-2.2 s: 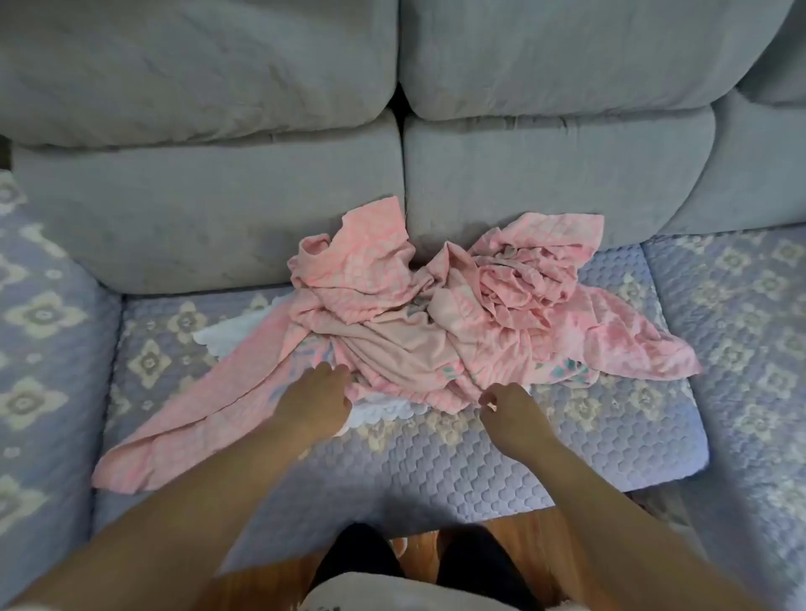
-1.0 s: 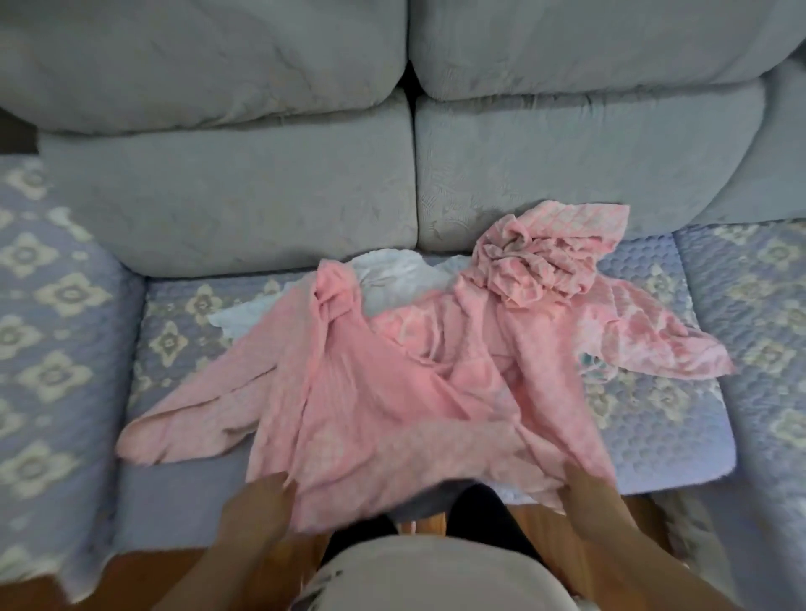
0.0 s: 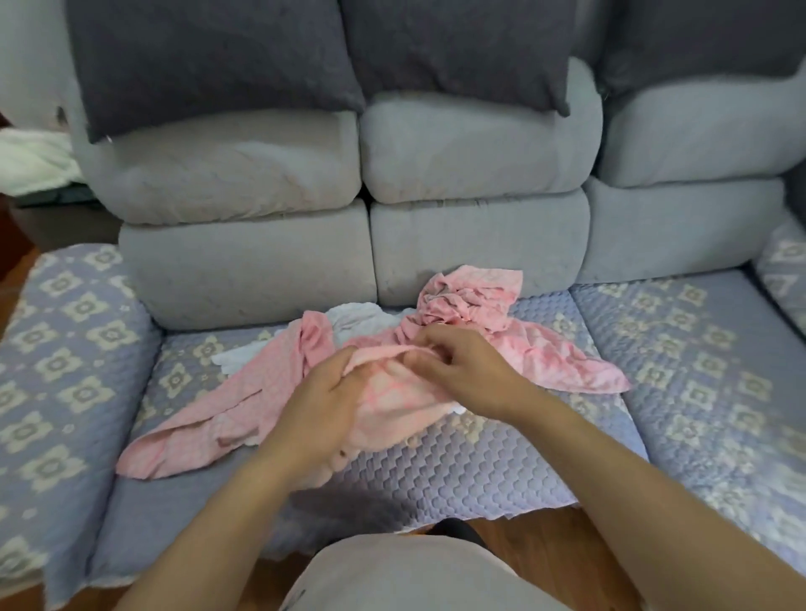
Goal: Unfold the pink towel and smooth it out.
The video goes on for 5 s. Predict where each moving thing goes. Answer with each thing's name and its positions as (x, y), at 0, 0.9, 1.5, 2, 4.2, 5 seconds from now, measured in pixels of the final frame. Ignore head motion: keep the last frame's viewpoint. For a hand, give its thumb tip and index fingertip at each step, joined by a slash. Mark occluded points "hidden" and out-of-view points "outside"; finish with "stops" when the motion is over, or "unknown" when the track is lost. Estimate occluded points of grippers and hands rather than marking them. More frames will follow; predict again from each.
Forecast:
pink floral towel: (397, 378) (423, 413) (378, 428) (334, 434) outside outside
left hand: (366, 363)/(387, 365) (252, 428)/(263, 419) (331, 488)/(316, 390) (254, 491)/(272, 495) (706, 303)/(673, 290) (688, 452)/(693, 443)
right hand: (405, 356)/(411, 362) (497, 525)/(519, 497) (464, 455)/(450, 462) (404, 492)/(403, 492) outside outside

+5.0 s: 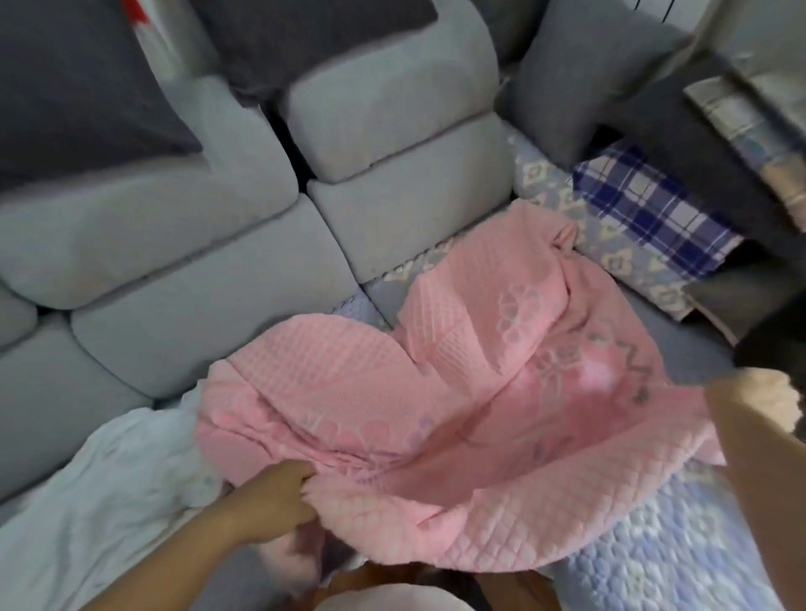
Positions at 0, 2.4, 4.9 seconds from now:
pink floral towel: (460, 409) outside hidden
left hand: (318, 511)/(315, 502) outside unknown
right hand: (719, 386)/(740, 394) outside unknown

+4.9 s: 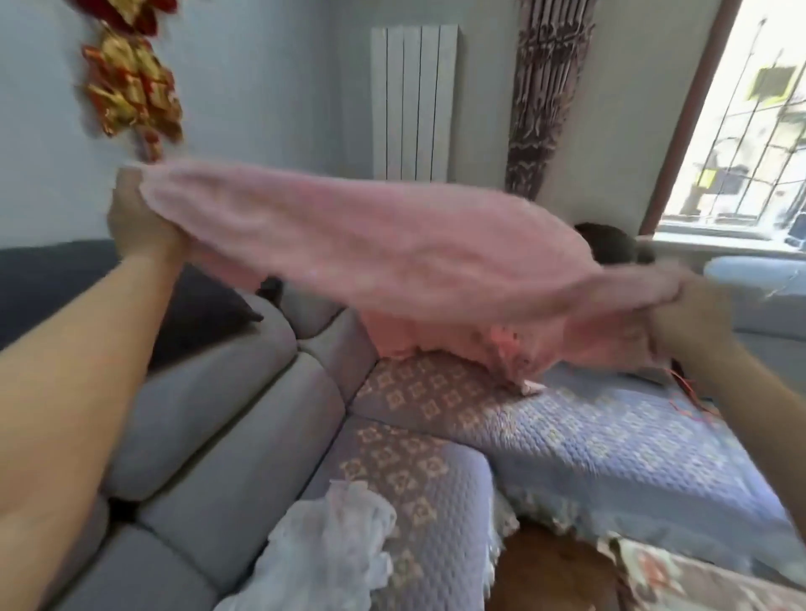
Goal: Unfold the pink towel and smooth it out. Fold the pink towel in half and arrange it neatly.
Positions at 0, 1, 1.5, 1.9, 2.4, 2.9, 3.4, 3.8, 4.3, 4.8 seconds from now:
pink floral towel: hidden (406, 591) outside outside outside outside (459, 562) (485, 512) (483, 416) (474, 383)

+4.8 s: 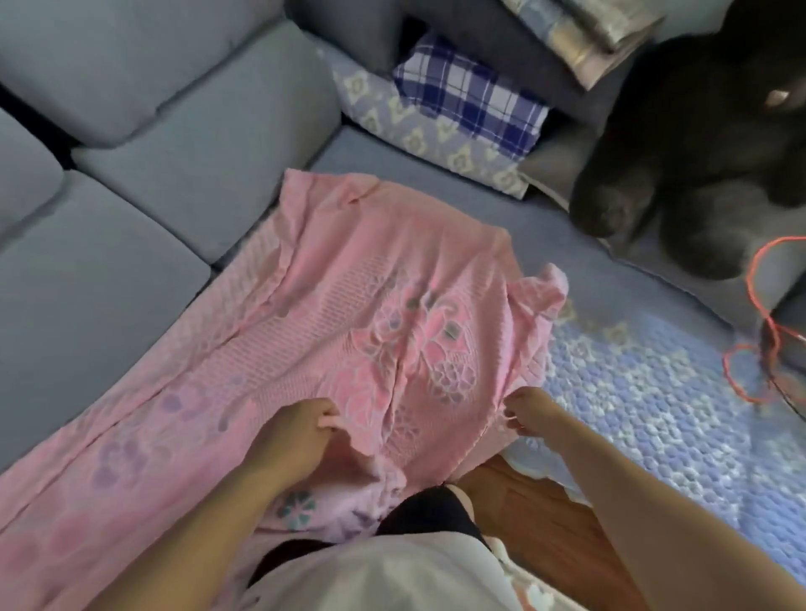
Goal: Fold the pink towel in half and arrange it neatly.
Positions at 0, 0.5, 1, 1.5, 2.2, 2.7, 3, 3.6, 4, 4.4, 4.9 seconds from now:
pink floral towel: (321, 359) (376, 315) (371, 312) (357, 324) outside outside outside outside outside outside outside
left hand: (327, 427)/(334, 435) (366, 433)/(358, 439) (395, 438)/(402, 435) (354, 473)/(355, 482) outside outside outside outside outside outside outside
right hand: (514, 404)/(506, 409) (551, 315)/(552, 321) (544, 291)/(544, 287) (501, 286)/(486, 284) outside outside outside outside outside outside outside

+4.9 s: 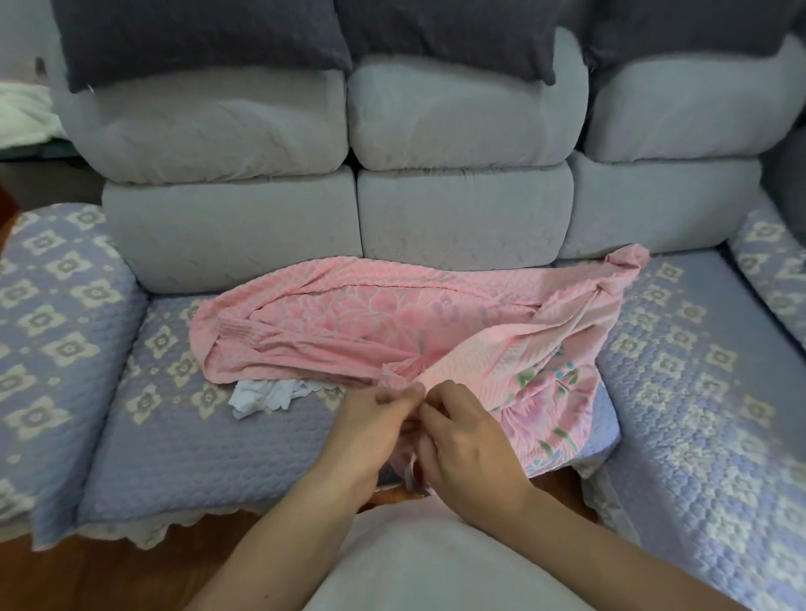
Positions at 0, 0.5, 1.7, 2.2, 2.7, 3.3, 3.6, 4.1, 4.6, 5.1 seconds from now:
pink floral towel: (441, 340) (455, 346) (569, 281) (491, 266) (483, 272) (486, 150) (374, 267) (383, 294) (363, 283) (367, 286)
left hand: (420, 388)/(428, 409) (439, 309)/(434, 326) outside outside outside outside (296, 114)/(301, 92) (298, 221)/(293, 218) (278, 176)/(276, 176) (290, 184)/(288, 181)
right hand: (429, 424)/(417, 414) (482, 398)/(484, 376) (587, 280)/(600, 286) (629, 298)/(609, 287) (704, 279)/(678, 267) outside (535, 240)/(528, 234) (511, 302)/(499, 307) (446, 319)/(454, 319) (465, 324)/(461, 327)

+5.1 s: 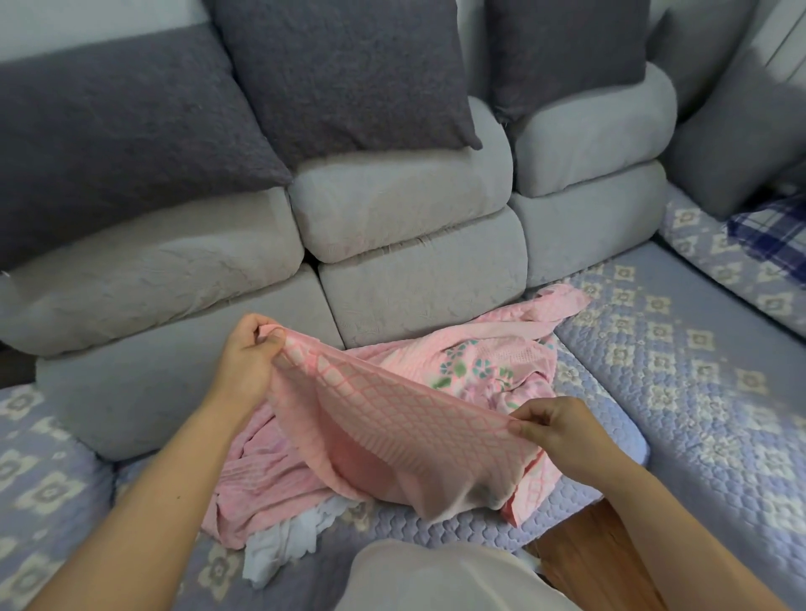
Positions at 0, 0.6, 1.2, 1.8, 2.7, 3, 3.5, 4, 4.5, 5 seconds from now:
pink floral towel: (397, 422) (412, 425) (422, 434) (461, 448) (415, 425) (419, 431) (426, 441) (479, 442) (516, 473) (577, 359)
left hand: (278, 334)/(279, 336) (331, 341)/(338, 341) (437, 382)/(414, 404) (500, 388)/(486, 386) (281, 360)/(284, 364) unknown
right hand: (509, 428)/(508, 434) (508, 351)/(505, 350) (454, 397)/(454, 387) (502, 407)/(499, 415) (625, 492)/(622, 486) unknown

